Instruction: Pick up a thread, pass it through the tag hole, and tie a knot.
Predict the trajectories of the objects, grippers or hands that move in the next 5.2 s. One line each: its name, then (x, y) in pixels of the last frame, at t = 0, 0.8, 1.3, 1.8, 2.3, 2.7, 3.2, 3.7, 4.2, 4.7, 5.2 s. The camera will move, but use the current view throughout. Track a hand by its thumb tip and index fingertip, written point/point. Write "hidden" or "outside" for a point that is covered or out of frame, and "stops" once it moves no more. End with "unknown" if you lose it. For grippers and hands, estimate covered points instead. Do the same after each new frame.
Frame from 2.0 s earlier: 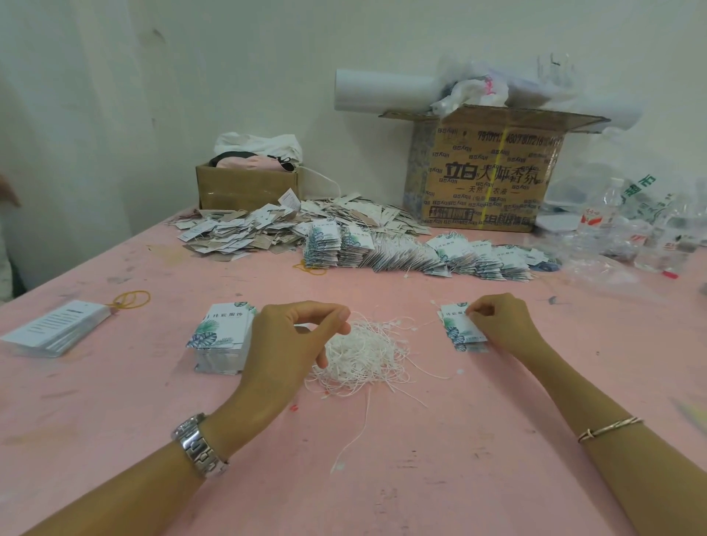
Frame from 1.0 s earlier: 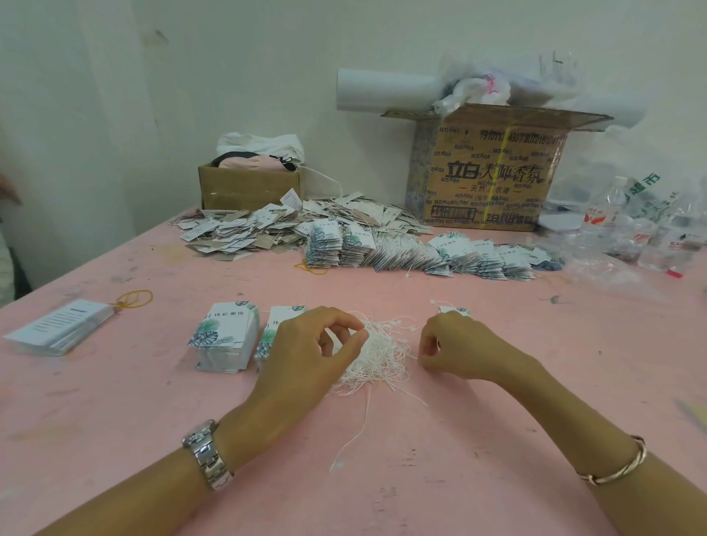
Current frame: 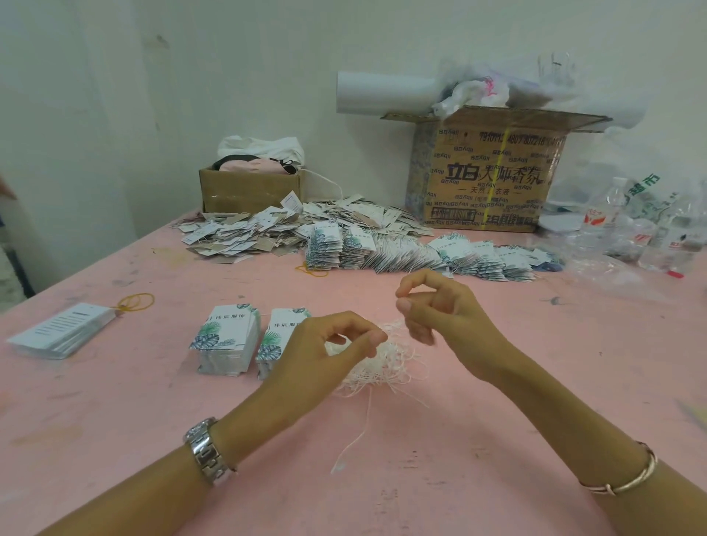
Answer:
white thread: (394, 315) (384, 335) (369, 338) (381, 358) (384, 332) (383, 334) (383, 339) hidden hidden hidden hidden
white leaf-print tag: (279, 330) (279, 330) (279, 330) (279, 330) (297, 338) (299, 324) (358, 319) (367, 329) (367, 331) (368, 332) (362, 334)
white leaf-print tag: (225, 328) (225, 328) (225, 328) (225, 328) (225, 328) (225, 328) (225, 328) (225, 328) (218, 333) (220, 331) (307, 319)
left hand: (383, 333)/(383, 344) (359, 324)/(369, 338) (363, 330)/(364, 347) (366, 329)/(359, 339) (322, 360)/(316, 342) (307, 305)/(299, 310) (361, 341)/(354, 356) (237, 290)/(190, 307) (221, 311)/(182, 328) (213, 309)/(189, 331) (307, 295)/(303, 315)
right hand: (398, 302)/(400, 299) (398, 327)/(411, 346) (369, 334)/(367, 341) (373, 340)/(374, 343) (383, 329)/(409, 328) (381, 328)/(393, 332) (377, 320)/(385, 328) (386, 320)/(394, 327) (386, 322)/(394, 329) (385, 323)/(393, 330) (382, 319)/(387, 327)

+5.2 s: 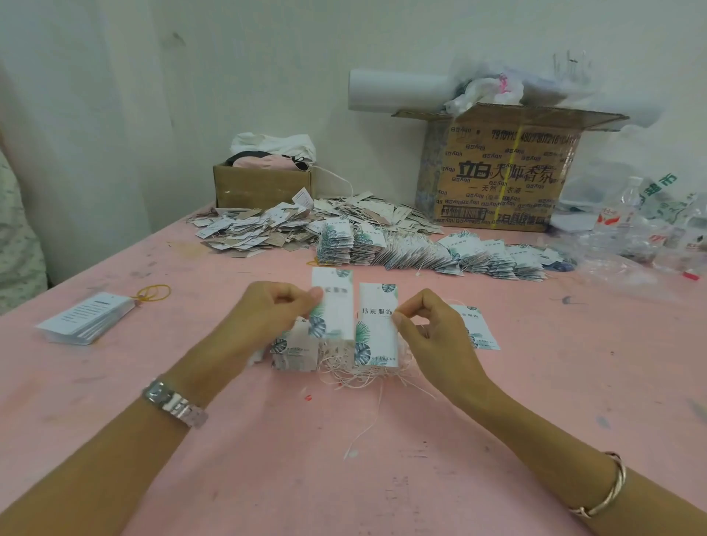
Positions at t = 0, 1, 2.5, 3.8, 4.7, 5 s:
white thread: hidden hidden hidden (383, 321) (383, 313) (397, 306)
white leaf-print tag: (377, 325) (387, 344) hidden hidden hidden (367, 391)
white leaf-print tag: (331, 304) (363, 327) (382, 354) (393, 367) (376, 347) (369, 354)
left hand: (321, 288)/(317, 307) (356, 304)/(359, 301) (375, 322)/(384, 320) (381, 326)/(372, 328) (351, 286)/(349, 287) (355, 266)/(355, 262)
right hand: (394, 313)/(399, 321) (387, 316)/(393, 324) (392, 322)/(385, 314) (389, 329)/(380, 333) (433, 304)/(411, 302) (433, 292)/(421, 278)

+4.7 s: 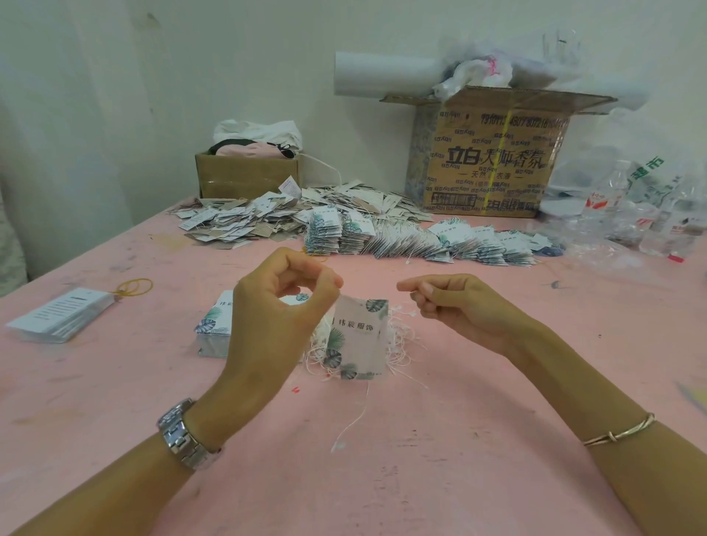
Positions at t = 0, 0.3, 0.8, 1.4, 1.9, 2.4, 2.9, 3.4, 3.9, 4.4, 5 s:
white thread: (370, 302) (383, 294) (391, 284) (379, 292) (378, 295) (376, 301) (375, 301) (372, 303) (375, 311) (370, 325) (365, 331)
white leaf-print tag: (357, 337) (348, 345) (357, 354) (360, 356) (360, 356) (360, 356) (360, 357) (359, 358) (356, 361) (346, 394) (326, 409)
left hand: (334, 274)/(333, 275) (338, 253)/(339, 249) (379, 287)/(378, 283) (376, 298)/(378, 299) (373, 299)/(374, 298) (372, 303)/(373, 304) (369, 307)/(371, 307) (366, 306)/(368, 308) (371, 311)/(368, 314) (366, 319)/(365, 323) (366, 315)/(366, 317)
right hand: (421, 291)/(400, 290) (421, 279)/(409, 265) (404, 274)/(394, 277) (390, 288)/(383, 293) (388, 290)/(382, 294) (381, 299)/(381, 301) (379, 299)/(377, 304) (377, 303)/(375, 304) (377, 307)/(381, 312) (370, 316)/(373, 322) (368, 312)/(369, 318)

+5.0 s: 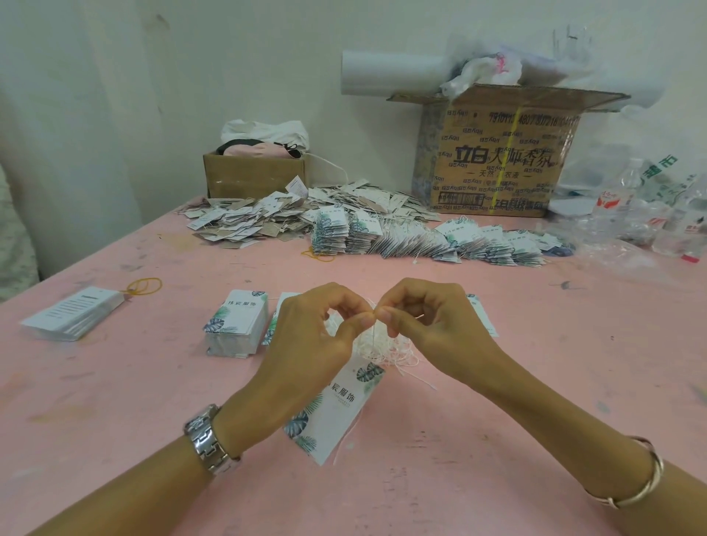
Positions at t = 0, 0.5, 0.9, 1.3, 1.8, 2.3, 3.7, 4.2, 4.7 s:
white thread: (373, 332) (333, 287) (323, 280) (297, 261) hidden hidden hidden hidden hidden
white leaf-print tag: (335, 409) (318, 374) (319, 357) (344, 323) (431, 263) (470, 297) hidden hidden (479, 315)
white thread: hidden hidden hidden hidden hidden hidden (379, 301) (387, 298) (449, 254)
left hand: (375, 315)/(375, 318) (332, 258)/(334, 263) (311, 241)/(317, 249) (266, 243)/(273, 249) (326, 267)/(331, 271) (352, 283)/(357, 288) (385, 313)/(385, 303) (370, 293)/(369, 296) (389, 340)/(391, 335)
right hand: (377, 313)/(377, 318) (327, 353)/(350, 301) (328, 365)/(338, 346) (362, 319)/(358, 309) (448, 259)/(440, 252) (486, 287)/(479, 283) (385, 301)/(381, 298) (405, 292)/(400, 292) (456, 239)/(452, 244)

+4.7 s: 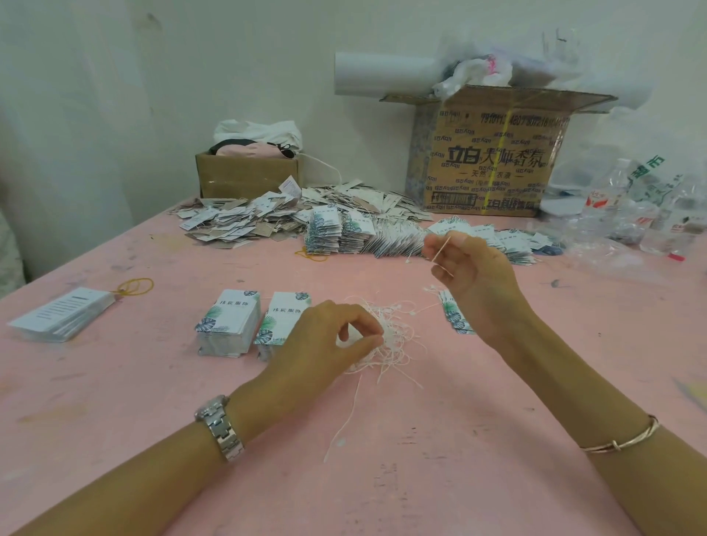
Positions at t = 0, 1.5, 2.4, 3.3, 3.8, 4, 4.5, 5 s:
white thread: (439, 253) (375, 306) (385, 315) hidden hidden hidden hidden hidden
white leaf-print tag: (283, 316) (283, 316) (300, 324) (382, 314) (377, 324) (375, 326) (373, 323) (366, 366)
white leaf-print tag: (228, 312) (228, 312) (228, 312) (228, 312) (232, 310) (226, 307) (327, 295) (353, 316)
left hand: (380, 338)/(382, 333) (372, 304)/(372, 305) (314, 298)/(305, 295) (256, 280)/(211, 277) (222, 286)/(190, 313) (213, 279)/(190, 312) (317, 276)/(314, 286) (346, 299)/(349, 306)
right hand: (445, 238)/(441, 242) (377, 305)/(373, 313) (379, 296)/(384, 309) (392, 289)/(399, 300) (387, 297)/(394, 306) (386, 300)/(392, 308) (385, 295)/(391, 306) (376, 302)/(380, 309)

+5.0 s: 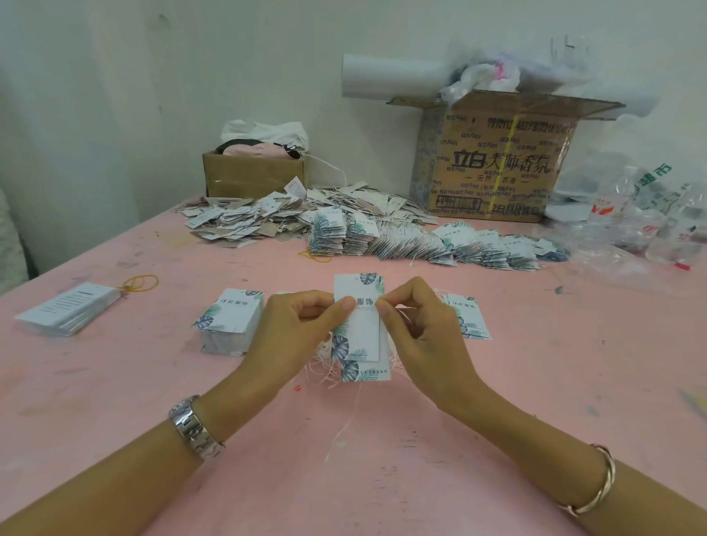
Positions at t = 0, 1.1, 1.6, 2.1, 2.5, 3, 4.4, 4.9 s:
white thread: hidden hidden hidden hidden hidden (374, 313) (391, 307) (379, 308)
white leaf-print tag: (369, 368) hidden hidden hidden (373, 402) hidden (367, 377) (372, 381)
white leaf-print tag: (358, 317) (356, 328) (366, 335) (372, 345) (374, 346) (372, 347) (341, 358) (344, 362)
left hand: (350, 300)/(353, 307) (356, 305)/(349, 299) (364, 311)/(364, 304) (372, 318)/(375, 312) (375, 324)/(374, 314) (372, 311)/(346, 290) (348, 315)/(338, 322) (348, 308)/(346, 312)
right hand: (379, 304)/(383, 311) (378, 311)/(385, 315) (388, 295)/(384, 297) (388, 300)/(385, 296) (384, 306)/(384, 303) (376, 318)/(377, 315) (423, 296)/(433, 291) (406, 292)/(388, 280)

